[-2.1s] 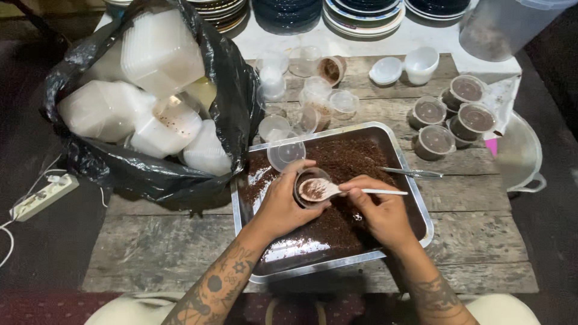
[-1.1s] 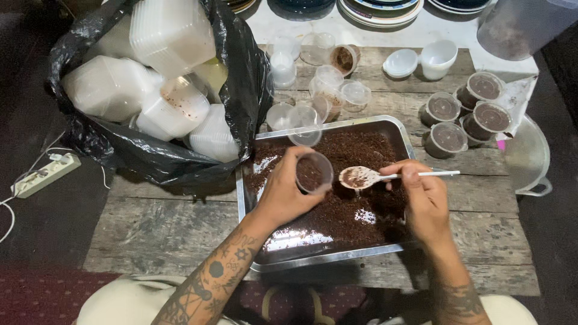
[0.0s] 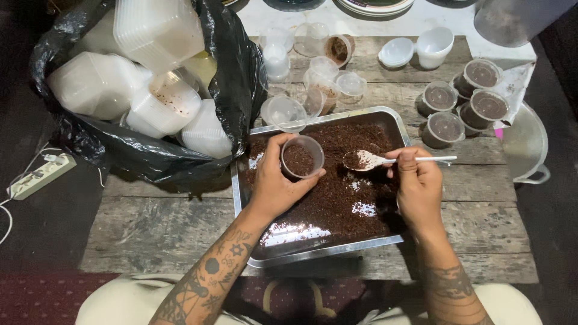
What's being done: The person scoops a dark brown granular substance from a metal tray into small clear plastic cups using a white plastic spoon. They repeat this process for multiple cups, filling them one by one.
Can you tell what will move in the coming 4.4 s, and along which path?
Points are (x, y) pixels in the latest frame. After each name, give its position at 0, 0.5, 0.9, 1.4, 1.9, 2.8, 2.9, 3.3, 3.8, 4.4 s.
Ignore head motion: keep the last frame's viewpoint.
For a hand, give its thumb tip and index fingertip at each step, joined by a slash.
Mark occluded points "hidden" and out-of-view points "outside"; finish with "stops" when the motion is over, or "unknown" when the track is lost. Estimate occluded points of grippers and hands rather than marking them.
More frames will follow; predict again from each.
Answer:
small clear plastic cup with hinged lid: (302, 158) (313, 170) (314, 170) (315, 169) (314, 168) (319, 178) (321, 177) (318, 179) stops
white plastic spoon: (396, 161) (403, 164) (389, 169) (372, 171) (363, 173) (351, 185) (356, 183) (350, 185) (354, 180) (358, 179)
left hand: (322, 172)/(294, 136) (331, 193)/(312, 151) (335, 195)/(317, 150) (334, 193)/(317, 146) (332, 191)/(314, 144) (334, 199)/(327, 157) stops
right hand: (410, 148)/(391, 156) (422, 156)/(396, 159) (406, 163)/(386, 162) (383, 165)/(369, 165) (370, 179)/(359, 174) (354, 185)/(344, 187) (359, 183)/(348, 184) (351, 185)/(341, 185) (358, 178)/(347, 179) (367, 175)/(354, 178)

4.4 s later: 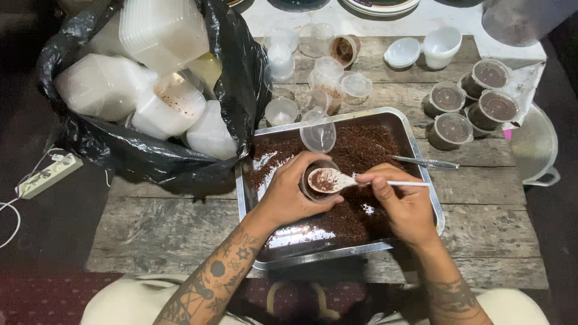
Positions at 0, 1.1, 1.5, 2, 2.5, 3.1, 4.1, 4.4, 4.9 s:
white plastic spoon: (364, 181) (355, 183) (365, 178) (353, 186) (365, 177) (366, 175) (360, 181) (358, 182) (350, 183)
left hand: (340, 203)/(332, 161) (325, 194)/(327, 154) (324, 193)/(317, 137) (333, 202)/(326, 148) (338, 199)/(331, 158) (330, 196)/(326, 155) (323, 190)/(324, 150) (326, 190)/(318, 150) (331, 190)/(321, 151)
right hand: (373, 178)/(360, 180) (356, 183)/(348, 181) (370, 177)/(359, 175) (353, 187)/(345, 184) (372, 173)/(362, 172) (371, 172)/(359, 170) (360, 179)/(353, 175) (360, 180)/(351, 175) (349, 183)/(341, 178)

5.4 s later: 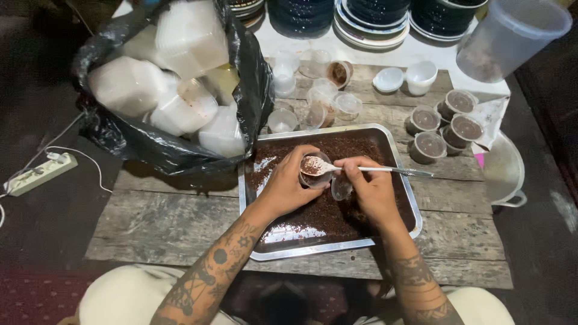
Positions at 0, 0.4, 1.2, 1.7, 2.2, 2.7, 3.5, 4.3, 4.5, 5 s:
small clear plastic cup with hinged lid: (315, 170) (317, 167) (311, 163) (313, 164) (300, 157) (293, 152) (294, 151) (282, 150) (288, 152) (290, 152)
white plastic spoon: (344, 168) (346, 164) (338, 170) (339, 171) (359, 161) (366, 175) (336, 190) (356, 175) (316, 205) (335, 191)
left hand: (325, 188)/(319, 151) (321, 191)/(318, 146) (317, 182)/(312, 144) (318, 182)/(312, 142) (318, 176)/(296, 138) (308, 161)/(285, 131) (310, 161)/(285, 130) (310, 153)/(273, 132) (314, 156)/(277, 132) (312, 158)/(280, 134)
right hand: (344, 162)/(334, 164) (347, 158)/(338, 162) (337, 167)/(330, 165) (337, 169)/(330, 168) (367, 153)/(350, 159) (364, 171)/(365, 175) (329, 187)/(327, 190) (353, 167)/(352, 171) (309, 206)/(308, 204) (331, 193)/(330, 194)

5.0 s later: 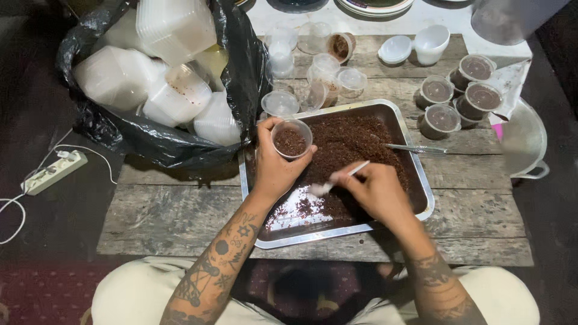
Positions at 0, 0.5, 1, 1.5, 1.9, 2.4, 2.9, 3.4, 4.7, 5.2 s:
small clear plastic cup with hinged lid: (292, 139) (297, 141) (301, 143) (304, 144) (307, 145) (308, 145) (319, 154) (305, 145) (320, 158) (322, 159)
white plastic spoon: (339, 179) (356, 165) (367, 161) (371, 154) (367, 157) (399, 143) (393, 144) (353, 158) (361, 157) (366, 155)
left hand: (315, 144)/(281, 119) (319, 150)/(288, 121) (320, 155)/(293, 123) (317, 158)/(297, 122) (318, 161)/(303, 124) (325, 159)/(305, 126) (336, 176)/(319, 136) (327, 161)/(305, 123) (336, 177)/(326, 136) (336, 179)/(327, 137)
right hand: (335, 182)/(334, 182) (353, 165)/(354, 166) (362, 161)/(362, 160) (372, 156)/(366, 155) (366, 157)/(361, 157) (406, 136)/(397, 141) (409, 137)/(396, 141) (354, 172)/(346, 169) (377, 153)/(362, 157) (374, 148)/(369, 151)

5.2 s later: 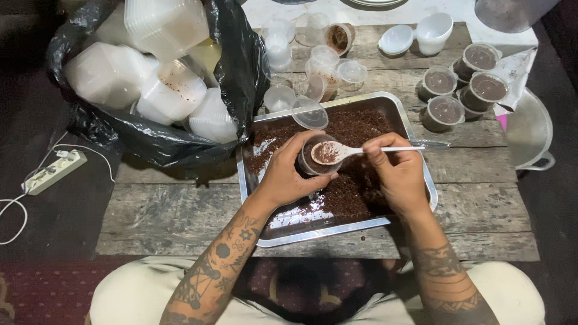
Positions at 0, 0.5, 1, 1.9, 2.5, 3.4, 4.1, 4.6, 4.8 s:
white plastic spoon: (366, 151) (353, 159) (357, 158) (355, 153) stops
right hand: (374, 143)/(369, 146) (356, 151)/(349, 154) (358, 153)/(350, 157) (354, 149)/(347, 152) (358, 149)/(350, 151) (353, 147)/(345, 150) (362, 146)/(353, 148) stops

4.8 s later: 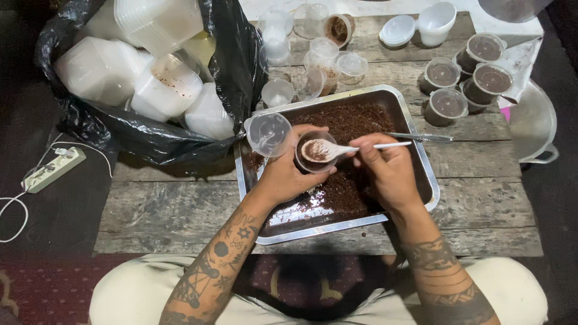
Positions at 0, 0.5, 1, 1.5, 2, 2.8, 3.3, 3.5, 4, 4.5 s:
left hand: (333, 174)/(321, 131) (328, 176)/(321, 130) (337, 174)/(325, 135) (332, 178)/(322, 135) (328, 177)/(322, 134) (329, 170)/(322, 132) (321, 175)/(319, 124) (326, 170)/(323, 131) (330, 172)/(316, 131) (317, 169)/(320, 124)
right hand: (361, 142)/(350, 144) (350, 147)/(345, 148) (346, 147)/(341, 149) (364, 144)/(355, 145) (357, 144)/(351, 146) (346, 151)/(341, 152) (358, 144)/(350, 146) (360, 140)/(352, 142) (348, 149)/(344, 150) (353, 147)/(346, 147)

